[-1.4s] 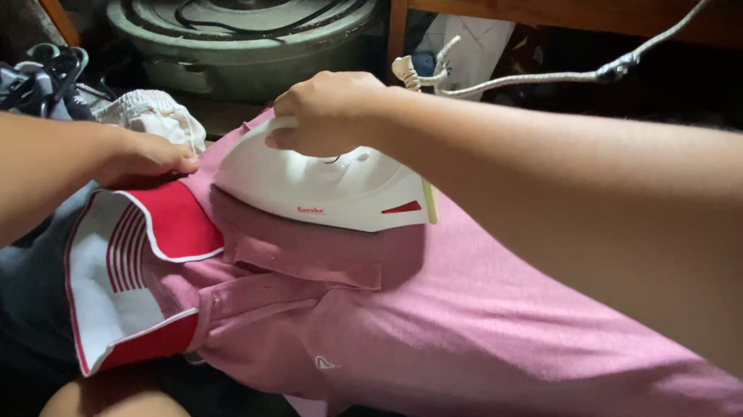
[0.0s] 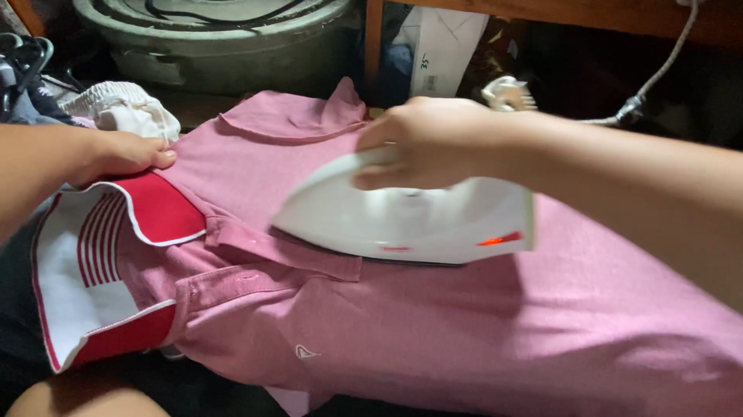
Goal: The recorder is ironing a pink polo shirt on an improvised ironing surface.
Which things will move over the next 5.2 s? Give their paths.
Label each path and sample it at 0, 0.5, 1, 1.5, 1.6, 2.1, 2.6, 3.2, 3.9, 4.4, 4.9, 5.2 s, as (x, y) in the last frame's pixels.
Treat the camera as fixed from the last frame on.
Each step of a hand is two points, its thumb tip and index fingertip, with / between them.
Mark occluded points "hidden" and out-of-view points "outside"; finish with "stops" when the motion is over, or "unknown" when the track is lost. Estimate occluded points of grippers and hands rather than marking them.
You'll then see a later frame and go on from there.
white electric clothes iron: (409, 211) (368, 206) (330, 176) (528, 167) (529, 169) (456, 161) (447, 165) (536, 219) (551, 165) (554, 181) (626, 231) (652, 177)
left hand: (172, 160)/(169, 155) (177, 206)/(166, 159) (177, 204)/(174, 163) (169, 207)/(166, 166) (166, 206)/(171, 173) (175, 209)/(173, 173) (182, 213)/(187, 183) (170, 201)/(174, 159) (302, 180)/(295, 120) (421, 242)/(388, 164) (409, 209)/(387, 165) (404, 202)/(391, 166)
right hand: (355, 188)/(363, 159) (313, 184)/(321, 157) (264, 128)/(295, 117) (484, 105)/(503, 94) (481, 119)/(495, 103) (406, 103)/(432, 97) (399, 117)/(423, 111) (484, 182)/(496, 144) (508, 121)/(526, 102) (510, 144)/(522, 122) (576, 193)/(588, 164) (613, 136)/(629, 116)

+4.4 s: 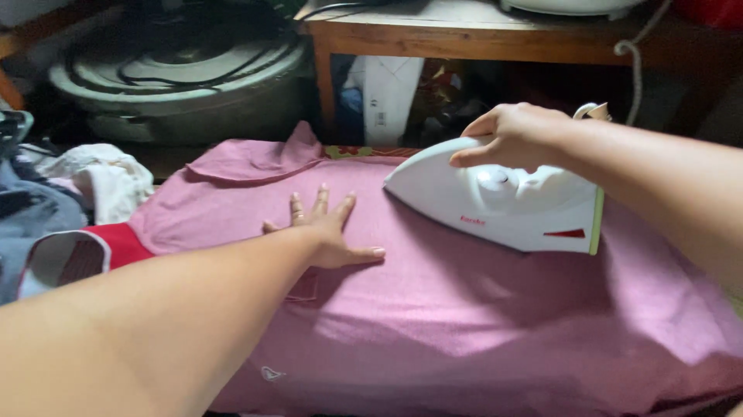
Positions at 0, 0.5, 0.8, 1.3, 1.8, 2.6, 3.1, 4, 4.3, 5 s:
white electric clothes iron: (497, 197) (564, 234) (585, 184) (609, 185) (692, 253) (605, 202) (418, 196) (652, 203) (695, 204) (726, 201)
left hand: (385, 265)/(351, 196) (373, 235)/(350, 197) (367, 229)/(353, 197) (362, 229)/(353, 195) (358, 230)/(349, 194) (356, 228)/(345, 193) (341, 199)/(314, 156) (362, 230)/(340, 193) (363, 229)/(342, 192) (281, 196)/(262, 162)
right hand: (452, 168)/(464, 147) (515, 205)/(525, 178) (545, 152)/(559, 133) (569, 160)/(573, 141) (659, 228)/(653, 204) (561, 182)/(561, 161) (364, 168)/(389, 144) (605, 148)/(637, 143) (651, 145)/(694, 152) (698, 141)/(732, 151)

